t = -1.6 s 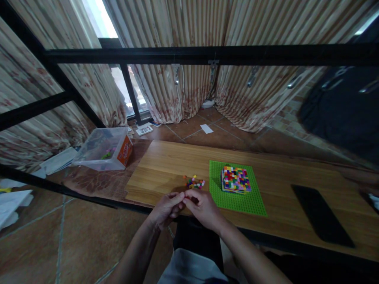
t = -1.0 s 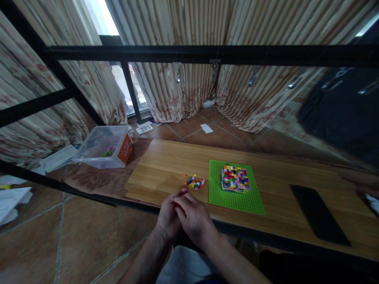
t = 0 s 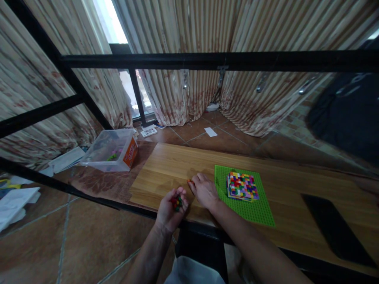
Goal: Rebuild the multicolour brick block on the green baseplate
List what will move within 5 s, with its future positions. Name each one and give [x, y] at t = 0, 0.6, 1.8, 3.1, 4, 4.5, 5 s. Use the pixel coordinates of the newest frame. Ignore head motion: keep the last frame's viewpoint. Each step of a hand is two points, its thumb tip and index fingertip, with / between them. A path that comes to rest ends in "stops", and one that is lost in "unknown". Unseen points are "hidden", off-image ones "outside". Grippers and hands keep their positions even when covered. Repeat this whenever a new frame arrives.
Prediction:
handful of small coloured bricks: [176, 203] [178, 199] [182, 199] [183, 197] [191, 191] [186, 195] [181, 200]
small pile of coloured bricks: [191, 182] [190, 180] [190, 182] [190, 181] [202, 181] hidden hidden
left hand: [177, 190]/[180, 189] [181, 189]/[184, 188] [183, 188]/[186, 188] [185, 187]/[188, 186] [190, 178]/[195, 176] [185, 184]/[190, 184] [181, 189]/[183, 187]
right hand: [190, 182]/[193, 183] [193, 181]/[194, 183] [194, 181]/[195, 184] [194, 181]/[192, 183] [193, 174]/[193, 179] [181, 181]/[180, 184] [205, 186]/[204, 180]

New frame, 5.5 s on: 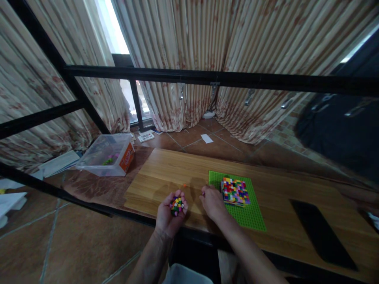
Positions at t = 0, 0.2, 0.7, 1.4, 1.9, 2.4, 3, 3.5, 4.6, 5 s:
green baseplate with multicolour brick block: [236, 196] [236, 196] [236, 196] [236, 196] [236, 196] [236, 196] [230, 205] [235, 217] [240, 214] [237, 215]
handful of small coloured bricks: [178, 205] [178, 203] [174, 205] [169, 211] [164, 233] [166, 240] [182, 225] [204, 214] [215, 196] [214, 197]
left hand: [176, 194]/[178, 192] [175, 194]/[178, 190] [171, 195]/[173, 192] [172, 198]/[169, 204] [167, 213]/[164, 224] [170, 216]/[167, 228] [189, 207]/[184, 217] [207, 198]/[206, 206] [218, 183]/[216, 192] [218, 184]/[217, 193]
right hand: [203, 196]/[201, 195] [202, 195]/[199, 197] [187, 184]/[182, 185] [218, 183]/[212, 180] [269, 192]/[261, 189] [243, 174]/[238, 176] [229, 183]/[225, 185] [225, 190]/[221, 192] stops

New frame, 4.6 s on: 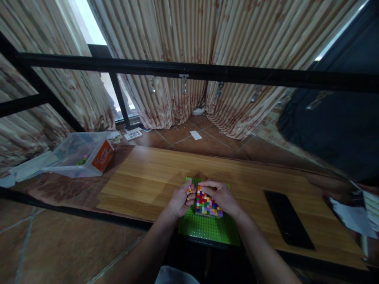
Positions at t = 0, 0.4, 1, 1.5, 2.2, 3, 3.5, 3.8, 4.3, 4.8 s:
handful of small coloured bricks: [190, 192] [189, 194] [186, 194] [185, 196] [191, 217] [193, 219] [187, 202] [190, 199] [189, 201] [187, 203]
left hand: [193, 180]/[192, 189] [192, 180]/[192, 190] [186, 181]/[190, 187] [186, 185]/[192, 188] [195, 197]/[196, 207] [201, 204]/[200, 211] [193, 192]/[195, 193] [194, 188]/[196, 187] [195, 188]/[199, 190] [196, 189]/[199, 194]
right hand: [202, 188]/[197, 185] [200, 188]/[199, 187] [200, 188]/[198, 187] [213, 183]/[211, 180] [195, 205]/[192, 208] [201, 207]/[199, 205] [201, 189]/[199, 185] [199, 187]/[197, 184] [200, 187]/[198, 185] [200, 189]/[197, 187]

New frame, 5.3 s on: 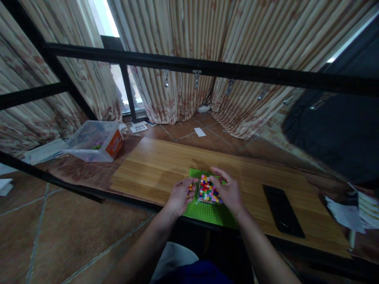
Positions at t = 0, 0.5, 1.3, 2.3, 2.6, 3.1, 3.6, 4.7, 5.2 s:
handful of small coloured bricks: [190, 189] [198, 199] [185, 195] [188, 187] [194, 183] [193, 184] [193, 185] [197, 201] [200, 204]
left hand: [195, 179]/[198, 181] [204, 185]/[205, 194] [189, 182]/[194, 189] [193, 177]/[196, 181] [200, 171]/[201, 176] [203, 173]/[205, 177] [196, 173]/[199, 178] [202, 187]/[204, 197] [207, 193]/[206, 197]
right hand: [211, 178]/[211, 169] [205, 190]/[198, 187] [211, 178]/[208, 179] [205, 179]/[205, 175] [205, 180]/[206, 178] [206, 179]/[205, 178] [209, 179]/[209, 174] [205, 194]/[203, 199] [205, 195]/[203, 197]

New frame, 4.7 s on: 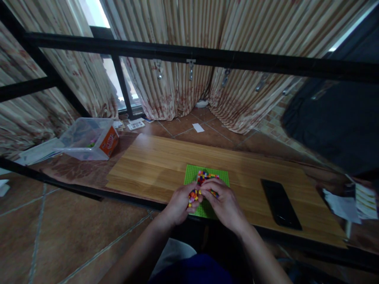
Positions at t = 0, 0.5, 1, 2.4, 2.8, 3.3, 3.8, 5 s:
handful of small coloured bricks: [194, 197] [196, 200] [200, 198] [185, 192] [188, 193] [195, 200] [187, 195] [183, 191]
left hand: [198, 183]/[200, 193] [203, 188]/[202, 193] [207, 185]/[209, 179] [189, 181]/[193, 182] [191, 181]/[196, 183] [200, 185]/[204, 187] [192, 181]/[197, 181] [187, 183]/[189, 184]
right hand: [202, 190]/[199, 195] [202, 191]/[200, 193] [204, 189]/[202, 189] [207, 173]/[203, 175] [204, 184]/[199, 181] [200, 190]/[199, 191] [223, 180]/[216, 177] [208, 174]/[206, 166]

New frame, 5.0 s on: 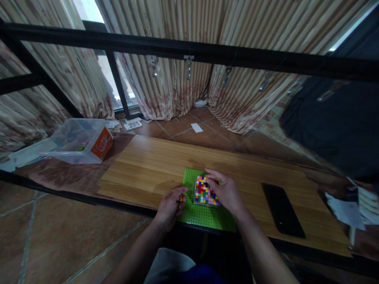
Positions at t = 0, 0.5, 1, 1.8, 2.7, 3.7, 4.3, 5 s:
handful of small coloured bricks: [181, 198] [182, 201] [189, 206] [189, 210] [181, 206] [183, 206] [185, 208] [189, 216]
left hand: [185, 190]/[188, 190] [186, 191]/[189, 191] [192, 189]/[195, 199] [190, 190]/[199, 201] [186, 194]/[192, 197] [186, 194]/[192, 198] [189, 195]/[193, 197] [195, 197]/[196, 202]
right hand: [208, 180]/[205, 170] [207, 181]/[205, 172] [200, 198]/[193, 193] [210, 194]/[206, 190] [217, 180]/[212, 179] [212, 176]/[198, 168] [198, 199]/[191, 196] [194, 206]/[192, 208]

